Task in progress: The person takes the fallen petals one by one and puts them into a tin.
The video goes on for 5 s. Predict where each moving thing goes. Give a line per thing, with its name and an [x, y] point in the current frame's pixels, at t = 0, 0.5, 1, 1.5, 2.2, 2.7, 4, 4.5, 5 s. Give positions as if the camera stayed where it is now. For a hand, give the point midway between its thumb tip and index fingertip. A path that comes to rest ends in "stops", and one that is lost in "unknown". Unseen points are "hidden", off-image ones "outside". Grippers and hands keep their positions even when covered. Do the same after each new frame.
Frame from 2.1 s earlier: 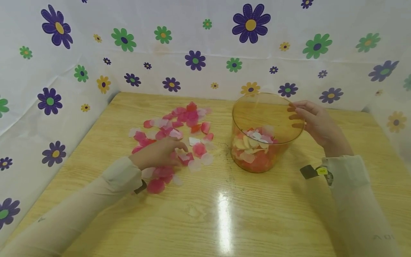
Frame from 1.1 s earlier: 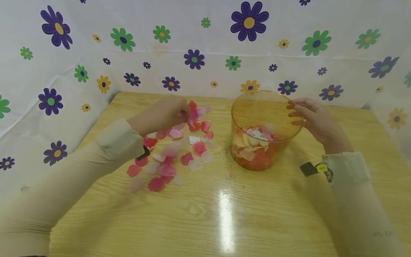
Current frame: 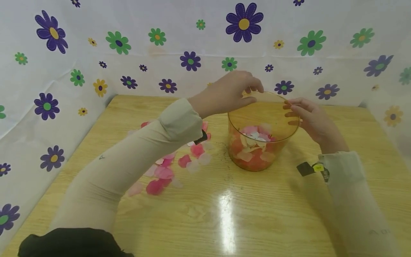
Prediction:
pinch of pale pink petals: [167, 154] [167, 154] [167, 154] [166, 157] [164, 150] [163, 146] [253, 132] stops
left hand: [249, 99] [210, 111] [173, 148] [168, 160] [167, 152] [165, 147] [256, 107] [259, 104] [213, 105]

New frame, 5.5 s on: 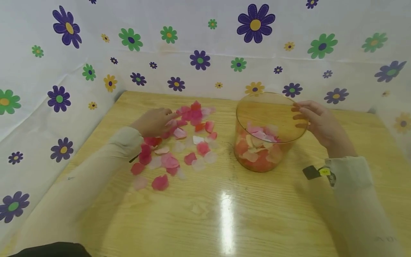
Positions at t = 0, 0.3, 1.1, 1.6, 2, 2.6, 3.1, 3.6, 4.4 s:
bunch of pink and white petals: [171, 124] [172, 125] [172, 125] [168, 113] [167, 116] [166, 113] [190, 95] [253, 93] [273, 102]
left hand: [173, 122] [173, 128] [170, 126] [164, 112] [164, 115] [164, 112] [188, 96] [248, 94] [268, 99]

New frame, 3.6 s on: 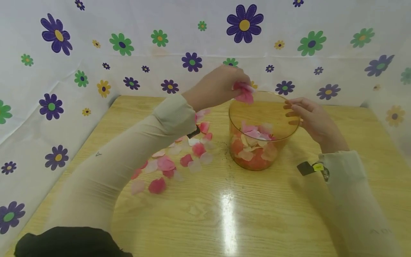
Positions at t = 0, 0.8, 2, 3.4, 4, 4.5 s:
bunch of pink and white petals: [244, 93] [265, 101] [251, 134] stops
left hand: [239, 95] [259, 99] [190, 121] [160, 132] [157, 132] [157, 135]
right hand: [275, 106] [276, 106] [276, 107] [281, 115] stops

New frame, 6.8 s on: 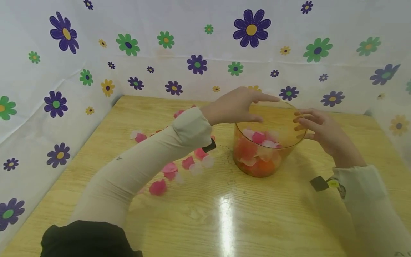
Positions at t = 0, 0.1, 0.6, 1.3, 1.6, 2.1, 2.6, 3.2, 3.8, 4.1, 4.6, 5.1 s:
pinch of deep pink petals: hidden hidden hidden [181, 115] [182, 118] [179, 116] [201, 102] [270, 128] [273, 141] stops
left hand: [260, 113] [258, 110] [197, 103] [181, 119] [180, 120] [178, 117] [202, 109] [257, 121] [258, 125] [256, 123] [207, 139] [172, 167]

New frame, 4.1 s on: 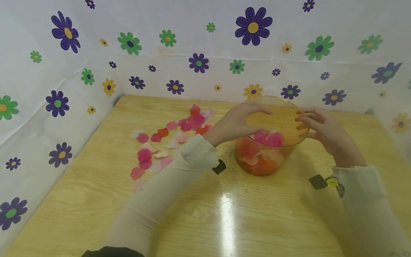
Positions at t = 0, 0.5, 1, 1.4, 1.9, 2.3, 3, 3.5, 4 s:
bunch of light pink petals: [170, 165] [170, 165] [170, 165] [172, 165] [175, 162] [178, 147] [260, 96] [261, 124] [257, 130]
single rose-pink petal: hidden hidden hidden hidden hidden hidden hidden [223, 170] [206, 184]
left hand: [258, 121] [209, 137] [175, 166] [171, 167] [172, 165] [174, 148] [250, 103] [267, 110] [258, 102]

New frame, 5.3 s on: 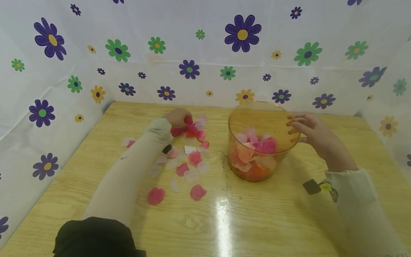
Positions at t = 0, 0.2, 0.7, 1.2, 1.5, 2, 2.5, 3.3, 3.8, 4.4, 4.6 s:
pinch of red and pink petals: [188, 121] [187, 119] [183, 111] [222, 96] [255, 114] [266, 142] stops
pinch of coral and white petals: [201, 130] [201, 130] [201, 130] [201, 130] [201, 130] [201, 130] [201, 130] [203, 141] [210, 148] [204, 140] [202, 134]
left hand: [184, 125] [183, 125] [180, 115] [218, 103] [249, 119] [252, 116] [204, 116] [199, 142] [202, 149] [194, 142] [192, 137]

